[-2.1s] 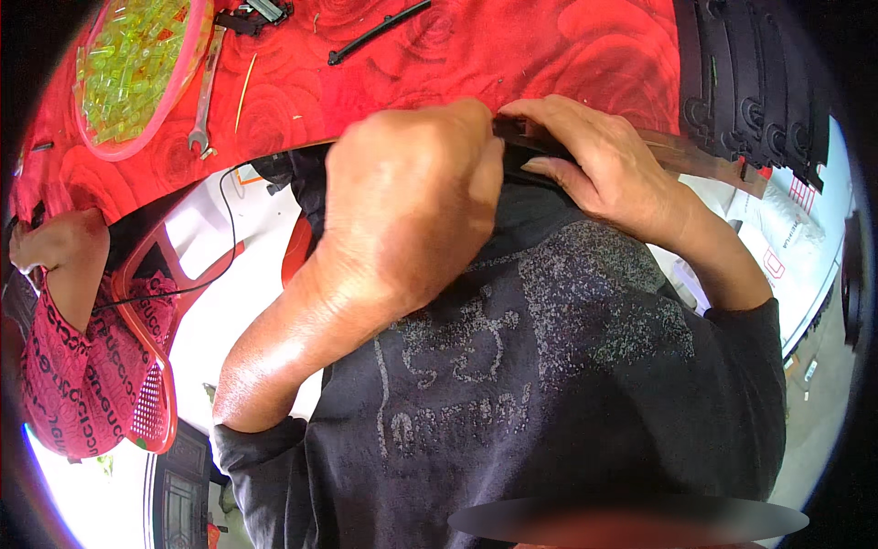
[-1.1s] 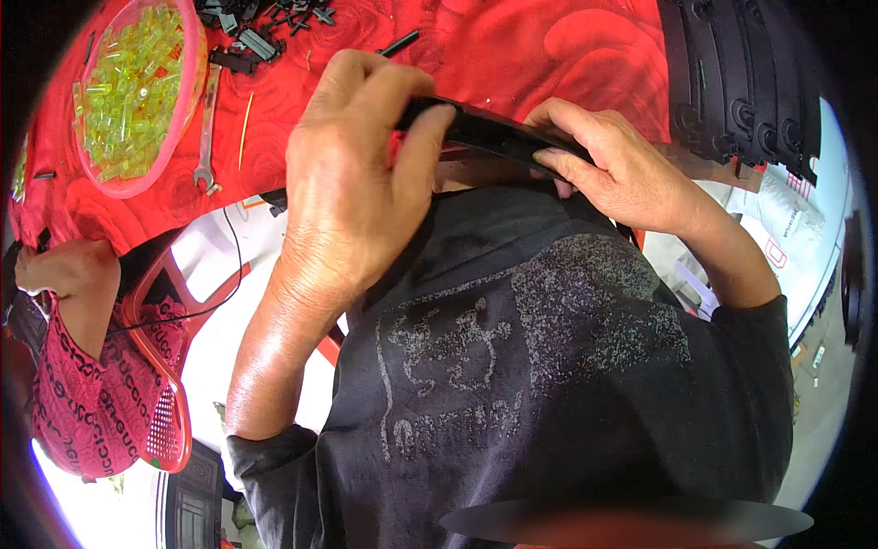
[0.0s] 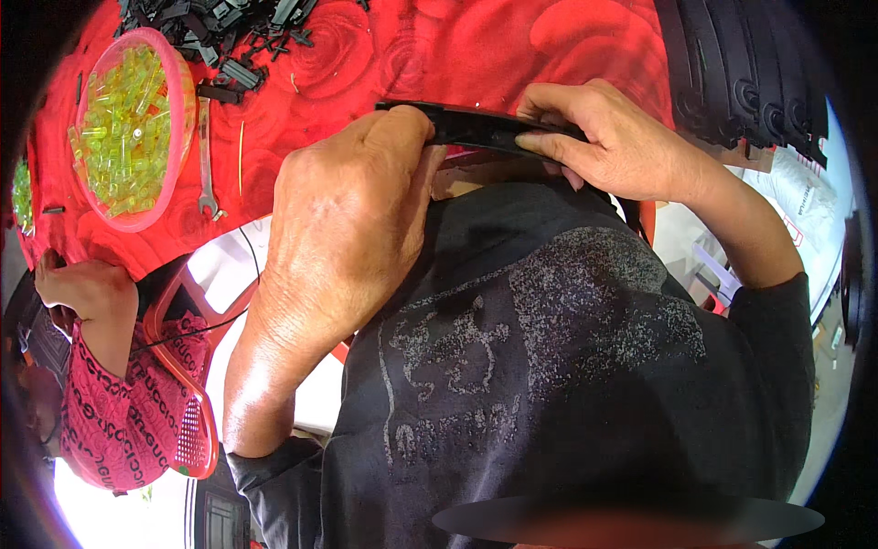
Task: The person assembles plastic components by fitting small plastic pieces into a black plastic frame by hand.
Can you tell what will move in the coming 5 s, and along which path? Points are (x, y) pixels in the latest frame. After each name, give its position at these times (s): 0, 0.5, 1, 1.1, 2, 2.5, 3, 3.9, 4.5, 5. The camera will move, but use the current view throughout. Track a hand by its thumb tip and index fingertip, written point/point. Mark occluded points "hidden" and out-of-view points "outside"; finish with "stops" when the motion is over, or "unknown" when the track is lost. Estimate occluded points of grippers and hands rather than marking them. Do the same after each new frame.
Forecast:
long curved black plastic frame: (477, 129) (470, 134) (467, 134) (467, 134) (457, 135) (463, 136) (465, 132) (461, 127) (450, 126) (459, 127)
left hand: (424, 153)/(419, 139) (429, 163)/(408, 171) (439, 158)/(414, 163) (440, 159)/(414, 167) (433, 162)/(404, 173) (433, 178)/(417, 181) (442, 163)/(425, 178) (429, 144)/(399, 153) (425, 146)/(400, 157) (422, 146)/(395, 160)
right hand: (523, 141)/(531, 136) (510, 139)/(522, 136) (507, 143)/(518, 134) (510, 144)/(520, 134) (499, 142)/(508, 134) (498, 147)/(510, 134) (500, 145)/(507, 124) (487, 132)/(506, 131) (466, 132)/(518, 148) (492, 132)/(520, 145)

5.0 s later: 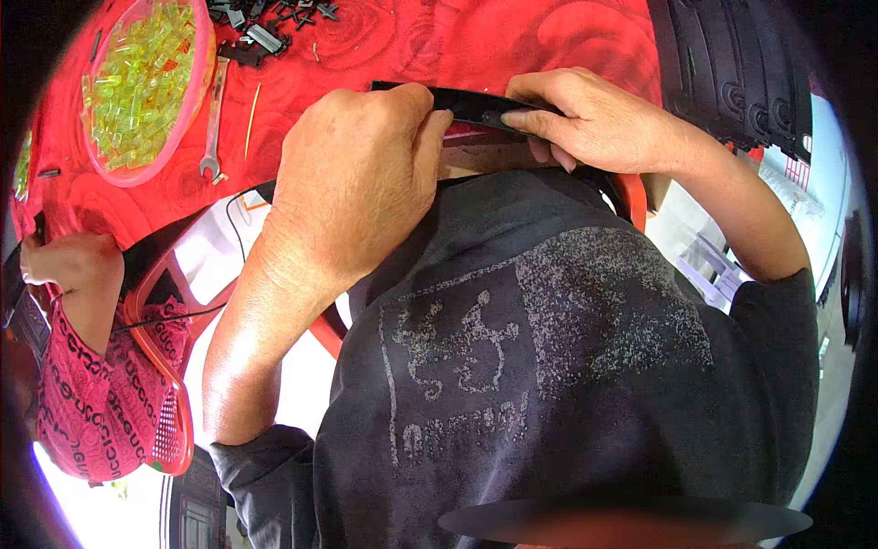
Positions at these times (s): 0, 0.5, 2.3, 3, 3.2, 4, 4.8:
long curved black plastic frame: (473, 108) (471, 108) (472, 118) (486, 66) (521, 76) (469, 34) (447, 51)
thin black plastic rod: hidden hidden hidden (431, 103) (447, 103) (470, 115) hidden
left hand: (440, 120)/(410, 134) (449, 122)/(418, 136) (448, 143)/(422, 149) (415, 127)/(386, 153) (429, 125)/(408, 148) (455, 135)/(444, 126) (372, 95)/(361, 96)
right hand: (503, 117)/(526, 133) (499, 119)/(520, 136) (500, 127)/(504, 117) (501, 93)/(510, 120) (518, 54)/(499, 92) (503, 8)/(448, 33) (484, 40)/(481, 22)

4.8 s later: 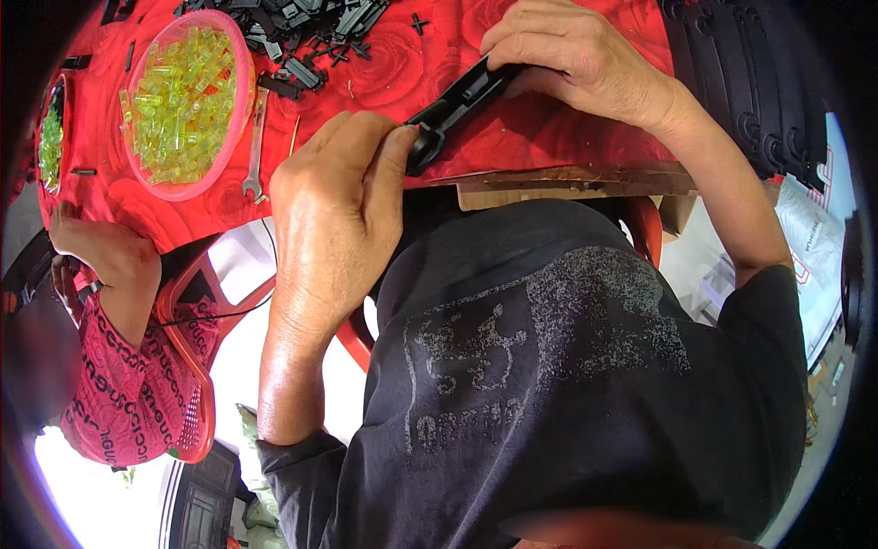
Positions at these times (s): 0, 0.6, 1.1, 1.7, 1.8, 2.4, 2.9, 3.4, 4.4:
long curved black plastic frame: (469, 93) (475, 120) (485, 132) (481, 130) (480, 131) (482, 129) (485, 127) (475, 118) (566, 138)
left hand: (402, 139)/(392, 139) (447, 145)/(403, 155) (449, 155)/(416, 164) (446, 154)/(416, 166) (446, 154)/(417, 166) (437, 163)/(427, 167) (440, 168)/(429, 166) (417, 140)/(392, 154) (529, 195)/(506, 152)
right hand: (504, 77)/(500, 62) (534, 125)/(511, 102) (543, 131)/(521, 114) (544, 125)/(514, 112) (547, 124)/(512, 114) (548, 118)/(507, 112) (541, 120)/(509, 111) (525, 114)/(507, 103) (622, 141)/(630, 57)

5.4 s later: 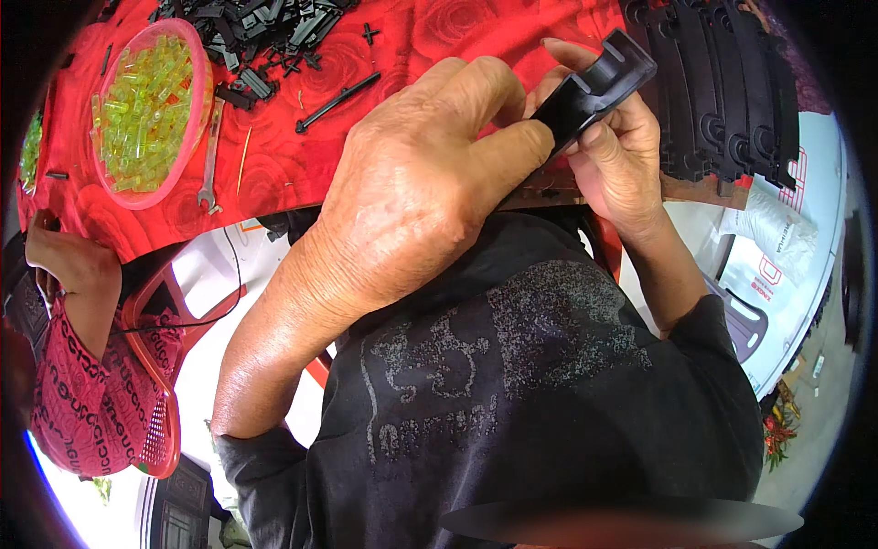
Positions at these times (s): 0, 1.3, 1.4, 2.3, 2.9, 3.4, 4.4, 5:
long curved black plastic frame: (565, 117) (564, 109) (559, 109) (541, 118) (586, 125) (583, 127) (570, 127) (570, 98)
left hand: (500, 160)/(538, 135) (490, 173)/(533, 122) (487, 167)/(529, 122) (474, 187)/(483, 114) (518, 182)/(524, 129) (535, 113)/(583, 96) (531, 136)/(561, 110) (527, 165)/(578, 108)
right hand: (590, 128)/(551, 41) (567, 136)/(543, 65) (568, 135)/(543, 64) (583, 116)/(531, 61) (637, 63)/(552, 38) (619, 57)/(535, 45) (596, 61)/(532, 56) (607, 48)/(526, 46)

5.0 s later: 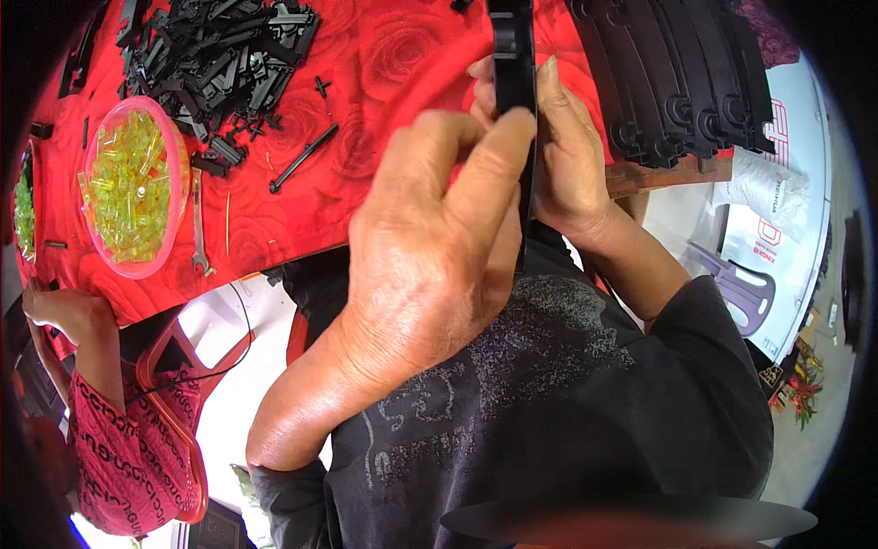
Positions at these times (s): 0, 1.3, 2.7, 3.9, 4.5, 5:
long curved black plastic frame: (521, 117) (492, 233) (467, 116) (497, 138) (486, 147) (470, 157)
left hand: (487, 193)/(524, 129) (431, 178)/(445, 151) (461, 171)/(467, 194) (479, 173)/(492, 224) (468, 170)/(499, 205) (458, 182)/(485, 244)
right hand: (553, 55)/(474, 70) (451, 164)/(426, 197) (513, 84)/(428, 100) (579, 43)/(486, 74) (551, 43)/(466, 88) (541, 58)/(453, 121)

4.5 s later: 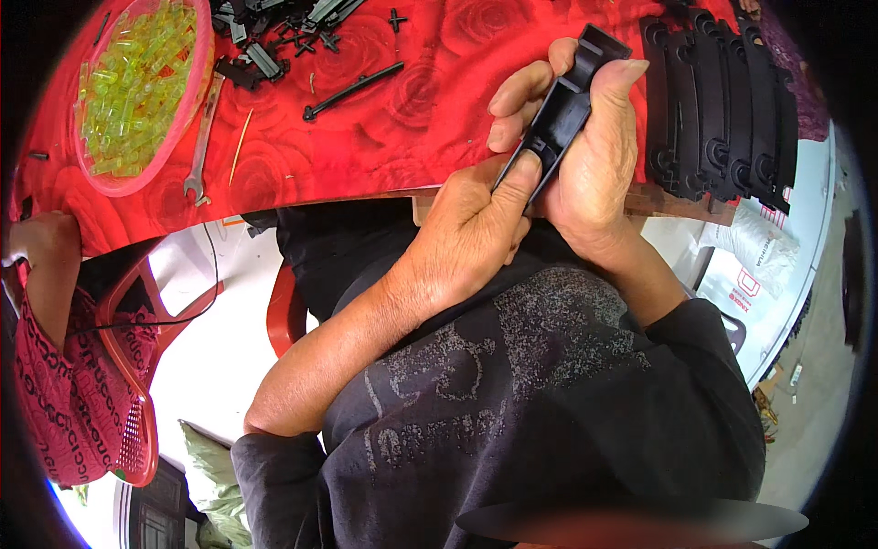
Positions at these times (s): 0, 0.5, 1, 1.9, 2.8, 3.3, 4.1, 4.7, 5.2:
long curved black plastic frame: (551, 130) (544, 134) (539, 148) (541, 147) (565, 143) (563, 138) (549, 138) (544, 122) (527, 134)
left hand: (527, 149)/(538, 193) (521, 157)/(522, 228) (516, 165)/(517, 240) (516, 158)/(529, 230) (536, 179)/(536, 207) (536, 175)/(535, 207) (528, 179)/(530, 208) (522, 155)/(525, 197) (512, 160)/(519, 204)
right hand: (654, 58)/(546, 68) (659, 69)/(535, 93) (690, 77)/(509, 91) (676, 135)/(502, 96) (671, 72)/(572, 72) (664, 66)/(564, 65) (638, 57)/(546, 67) (623, 36)/(529, 54) (606, 35)/(512, 65)

